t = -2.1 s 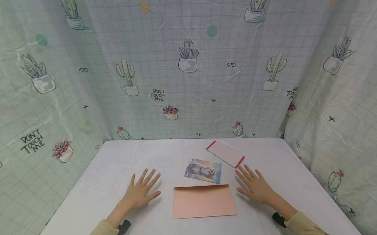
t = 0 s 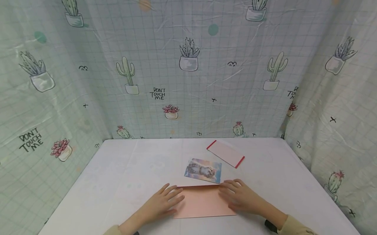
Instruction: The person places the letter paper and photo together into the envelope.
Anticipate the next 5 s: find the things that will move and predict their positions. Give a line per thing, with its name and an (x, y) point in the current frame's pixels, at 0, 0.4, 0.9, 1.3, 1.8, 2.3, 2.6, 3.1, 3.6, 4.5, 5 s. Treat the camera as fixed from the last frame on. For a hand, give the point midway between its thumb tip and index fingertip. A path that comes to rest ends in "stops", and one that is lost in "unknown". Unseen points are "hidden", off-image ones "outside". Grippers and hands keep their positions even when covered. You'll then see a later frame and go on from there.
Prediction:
right hand: (222, 199) (222, 200) (222, 199) (221, 198) (222, 195) (221, 180) (220, 172) (215, 166) stops

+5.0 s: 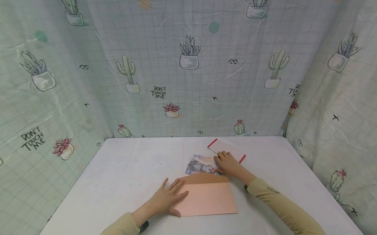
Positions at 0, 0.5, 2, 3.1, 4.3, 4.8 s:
cat photo: (203, 166) (204, 165) (218, 164) (218, 172) (207, 176) (204, 178)
right hand: (214, 165) (216, 161) (234, 154) (228, 157) (219, 163) (217, 167)

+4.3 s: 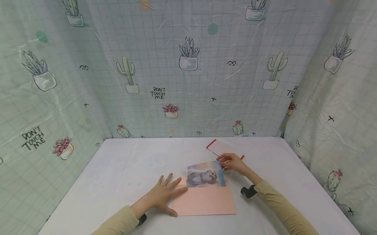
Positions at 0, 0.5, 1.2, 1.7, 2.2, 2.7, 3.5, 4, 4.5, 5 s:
cat photo: (206, 176) (202, 178) (203, 180) (203, 182) (202, 184) (202, 184) (201, 186) stops
right hand: (218, 163) (215, 166) (216, 172) (216, 176) (216, 180) (216, 182) (215, 185) (214, 186) (213, 186) (218, 187)

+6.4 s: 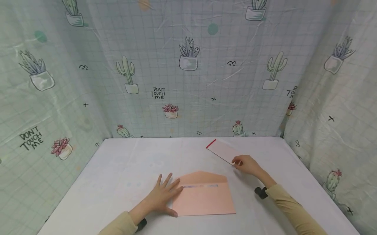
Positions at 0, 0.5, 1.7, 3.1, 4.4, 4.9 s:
right hand: (233, 165) (237, 158) (233, 153) (233, 157) (233, 156) (235, 150)

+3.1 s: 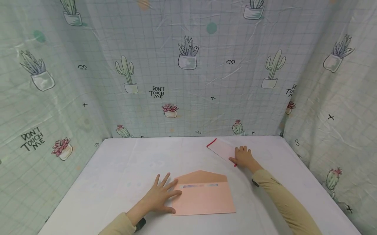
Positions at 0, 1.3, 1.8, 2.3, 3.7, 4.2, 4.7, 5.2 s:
red-edged letter paper: (225, 151) (223, 150) (224, 150) (223, 149) (224, 161) (229, 168) (234, 168) (234, 167)
right hand: (233, 156) (232, 155) (234, 149) (238, 148) (242, 155) (244, 157) (248, 153) (248, 152)

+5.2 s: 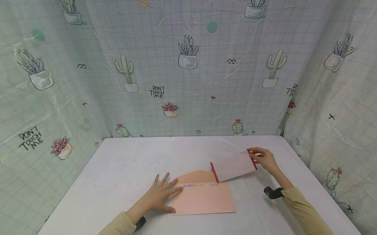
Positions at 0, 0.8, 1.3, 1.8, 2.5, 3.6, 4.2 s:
red-edged letter paper: (234, 166) (226, 171) (220, 173) (213, 175) (205, 176) (201, 179) (200, 181)
right hand: (248, 152) (240, 158) (234, 161) (227, 164) (221, 167) (217, 173) (215, 178)

